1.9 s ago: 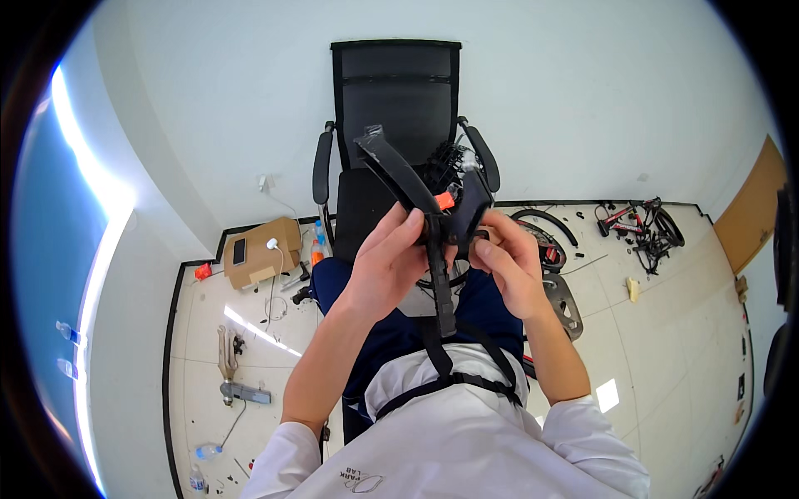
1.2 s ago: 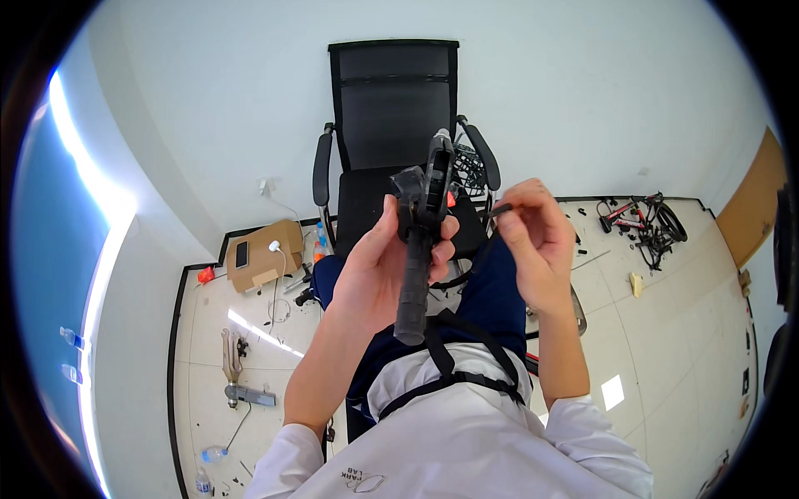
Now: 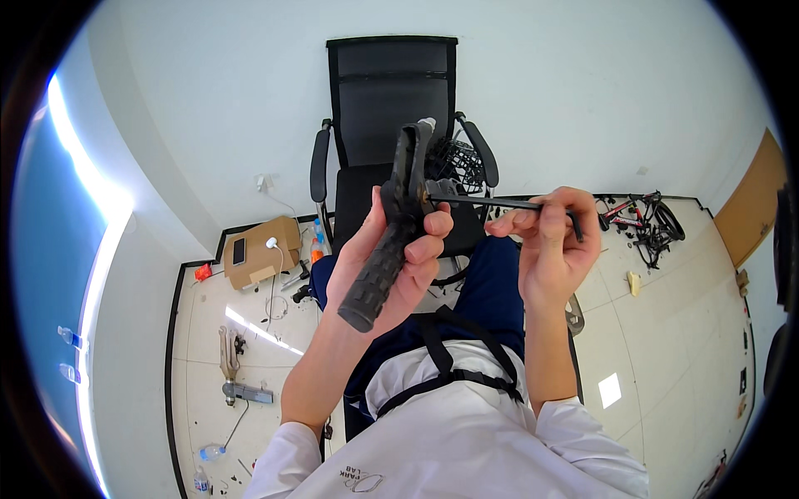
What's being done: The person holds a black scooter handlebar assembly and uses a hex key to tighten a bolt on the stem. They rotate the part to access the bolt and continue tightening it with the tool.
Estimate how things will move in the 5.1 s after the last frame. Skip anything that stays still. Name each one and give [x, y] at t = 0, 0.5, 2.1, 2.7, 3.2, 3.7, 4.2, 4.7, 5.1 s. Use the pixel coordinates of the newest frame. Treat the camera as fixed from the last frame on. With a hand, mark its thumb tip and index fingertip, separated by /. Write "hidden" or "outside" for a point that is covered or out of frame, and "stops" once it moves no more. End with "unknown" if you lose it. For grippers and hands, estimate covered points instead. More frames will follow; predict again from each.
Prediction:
black scooter handlebar assembly: [403, 215] [421, 221] [417, 223] [412, 229] [401, 233] [390, 237] [400, 234] [399, 231] [448, 280]
black hex key: [512, 203] [526, 221] [512, 227] [497, 240] [470, 252] [459, 253] [472, 250] [461, 273] [481, 356]
left hand: [370, 192]/[442, 202] [383, 193]/[446, 207] [389, 195]/[441, 216] [386, 203]/[433, 222] [387, 208]/[423, 230] [379, 215]/[410, 233] [390, 213]/[425, 228] [388, 202]/[435, 232] [436, 247]/[485, 290]
right hand: [546, 206]/[544, 200] [501, 215]/[500, 208] [476, 232]/[468, 212] [501, 249]/[523, 195] [489, 277]/[514, 263] [451, 270]/[495, 280] [471, 266]/[489, 265] [490, 326]/[468, 289] [498, 408]/[493, 376]

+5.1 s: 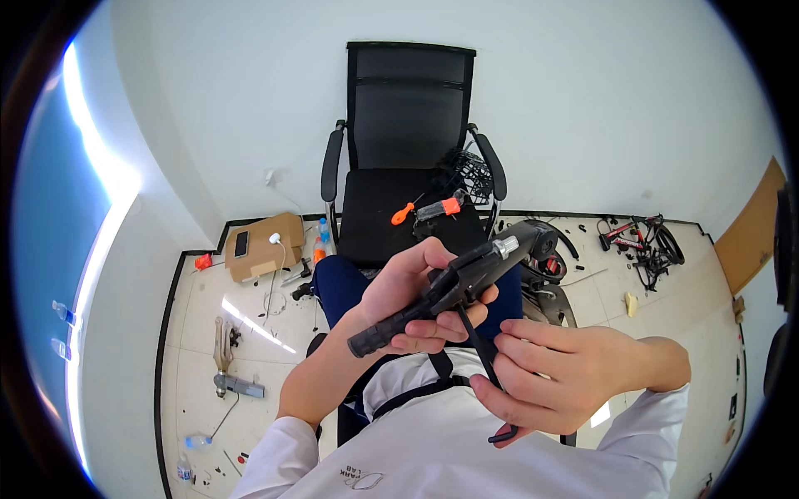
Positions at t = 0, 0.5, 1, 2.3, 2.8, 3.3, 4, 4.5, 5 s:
black scooter handlebar assembly: [457, 284] [455, 265] [414, 232] [407, 228] [406, 238] [402, 247] [405, 267] [404, 235] [403, 244]
black hex key: [484, 359] [488, 331] [482, 261] [521, 242] [441, 271] [430, 271] [437, 283] [435, 275] [433, 266]
left hand: [448, 252]/[492, 296] [432, 223]/[489, 282] [398, 211]/[442, 235] [391, 209]/[431, 221] [395, 238]/[419, 225] [397, 273]/[414, 230] [395, 250]/[415, 242] [406, 246]/[415, 232] [419, 251]/[422, 237]
right hand: [497, 411]/[495, 379] [496, 415]/[509, 386] [538, 274]/[522, 266] [585, 242]/[572, 240] [451, 264]/[440, 281] [432, 276]/[425, 271] [428, 283]/[435, 284] [429, 272]/[423, 277] [439, 268]/[435, 290]

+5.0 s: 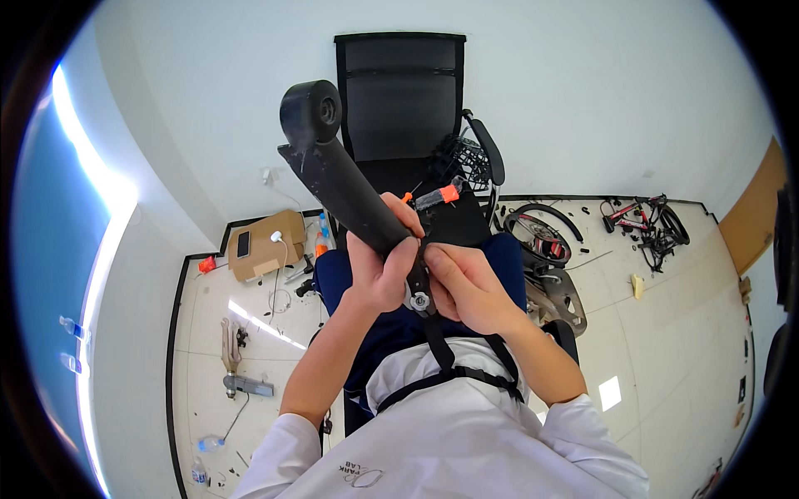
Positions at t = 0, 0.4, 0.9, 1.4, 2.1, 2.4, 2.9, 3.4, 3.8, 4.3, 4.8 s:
black scooter handlebar assembly: [390, 235] [374, 237] [376, 250] [386, 262] [397, 265] [404, 264] [394, 258] [352, 246] [365, 240] [377, 241] [397, 259]
black hex key: [422, 255] [421, 249] [425, 265] [417, 287] [418, 289] [425, 293] [423, 272] [421, 251] [419, 235] [421, 262] hidden
left hand: [407, 240]/[409, 226] [350, 186]/[361, 213] [362, 184]/[365, 219] [394, 180]/[393, 220] [408, 186]/[405, 226] [410, 187]/[410, 229] [390, 183]/[394, 217] [386, 221]/[378, 227] [396, 214]/[389, 218] [368, 180]/[375, 203] [402, 182]/[407, 219]
right hand: [429, 257]/[426, 280] [421, 260]/[426, 255] [432, 270]/[433, 278] [415, 298]/[432, 291] [419, 302]/[442, 289] [425, 298]/[453, 283] [411, 287]/[429, 273] [397, 245]/[398, 266] [425, 240]/[421, 257] [426, 269]/[443, 274] [416, 294]/[439, 288]

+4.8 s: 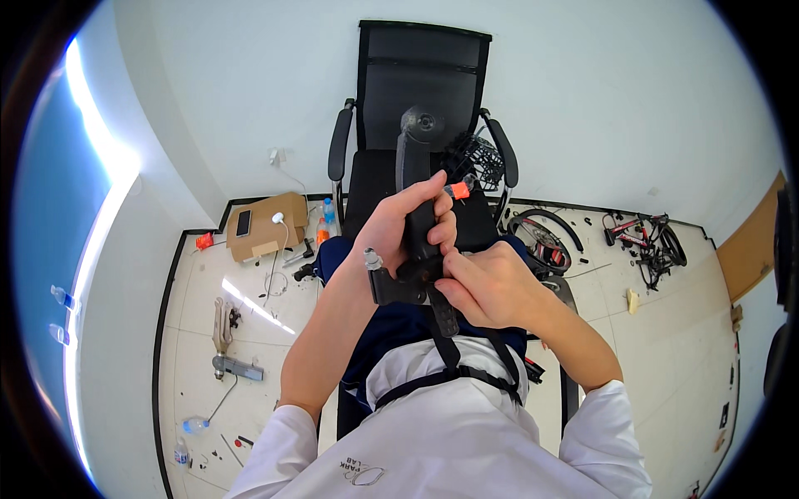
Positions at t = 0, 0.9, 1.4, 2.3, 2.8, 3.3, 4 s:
black scooter handlebar assembly: [421, 249] [430, 253] [401, 231] [381, 216] [392, 229] [414, 244] [419, 251]
black hex key: hidden hidden [422, 224] [434, 240] [441, 250] hidden hidden
left hand: [433, 172]/[435, 210] [449, 185]/[446, 219] [386, 153]/[389, 180] [413, 189]/[404, 197] [389, 161]/[392, 185] [431, 178]/[426, 207] [442, 188]/[432, 215]
right hand: [437, 287]/[460, 283] [442, 291]/[466, 280] [417, 240]/[430, 246] [434, 224]/[435, 260] [453, 245]/[463, 276] [434, 272]/[445, 278] [434, 278]/[457, 275]

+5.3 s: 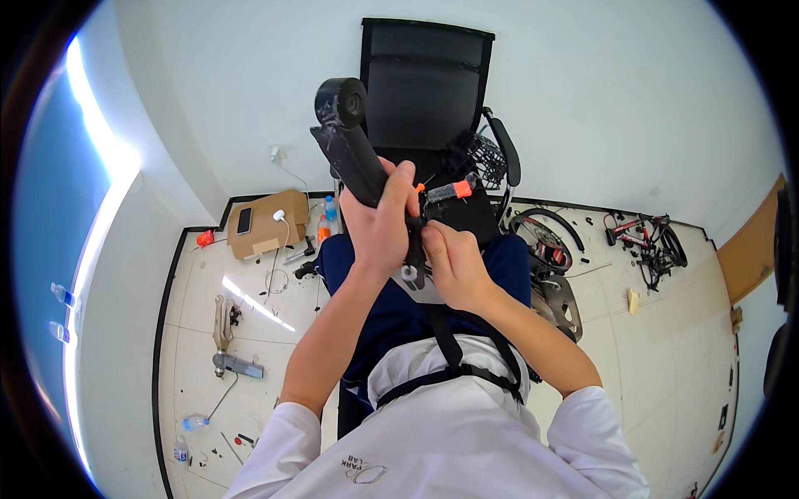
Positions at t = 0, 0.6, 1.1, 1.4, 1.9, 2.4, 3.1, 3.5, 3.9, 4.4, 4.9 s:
black scooter handlebar assembly: [381, 197] [386, 224] [382, 241] [401, 228] [410, 239] [419, 244] [428, 245] [429, 245] [425, 244] [402, 217] [408, 221]
left hand: [404, 163]/[400, 178] [418, 201]/[403, 209] [421, 211]/[411, 214] [395, 169]/[396, 188] [414, 168]/[411, 197] [432, 185]/[425, 207] [431, 187]/[429, 211] [438, 189]/[431, 213] [439, 194]/[437, 212] [397, 165]/[387, 178] [390, 179]/[385, 185]
right hand: [423, 231]/[426, 249] [431, 224]/[431, 264] [439, 233]/[438, 263] [457, 237]/[466, 270] [435, 254]/[439, 270] [439, 258]/[465, 259] [446, 260]/[464, 254] [446, 265]/[471, 258] [445, 250]/[458, 249] [415, 219]/[427, 234] [421, 216]/[427, 238]

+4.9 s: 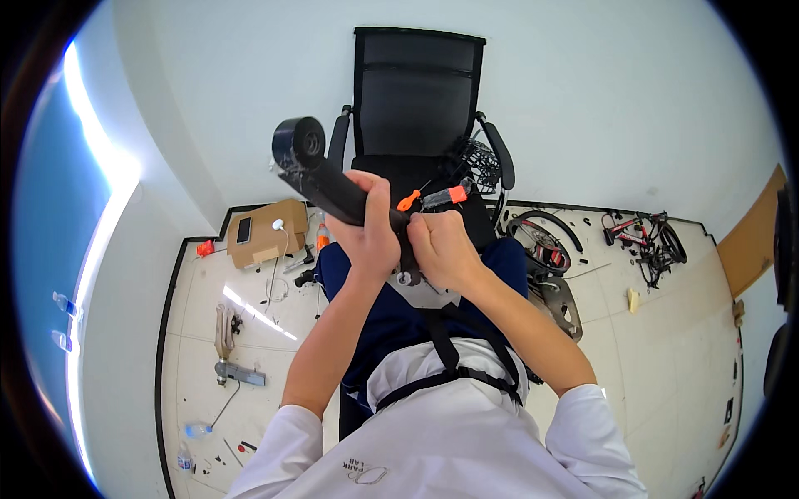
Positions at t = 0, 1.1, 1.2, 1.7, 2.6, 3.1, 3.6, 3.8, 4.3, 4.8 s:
black scooter handlebar assembly: [397, 225] [379, 229] [378, 229] [382, 229] [382, 228] [383, 238] [406, 252] [391, 244] [379, 236] [408, 256]
black hex key: hidden hidden hidden hidden [404, 220] [418, 236] [434, 253] [419, 238] [419, 229] [434, 253]
left hand: [379, 185]/[375, 190] [341, 163]/[337, 177] [342, 163]/[332, 178] [355, 170]/[338, 183] [358, 172]/[346, 180] [391, 179]/[376, 191] [434, 199]/[419, 205] [404, 181]/[387, 190] [371, 171]/[355, 183] [430, 197]/[417, 201]
right hand: [411, 220]/[418, 242] [406, 213]/[418, 241] [401, 212]/[417, 244] [397, 210]/[420, 254] [410, 223]/[419, 245] [408, 242]/[443, 246] [433, 266]/[462, 246] [419, 248]/[447, 254] [412, 247]/[438, 267] [432, 266]/[464, 248]

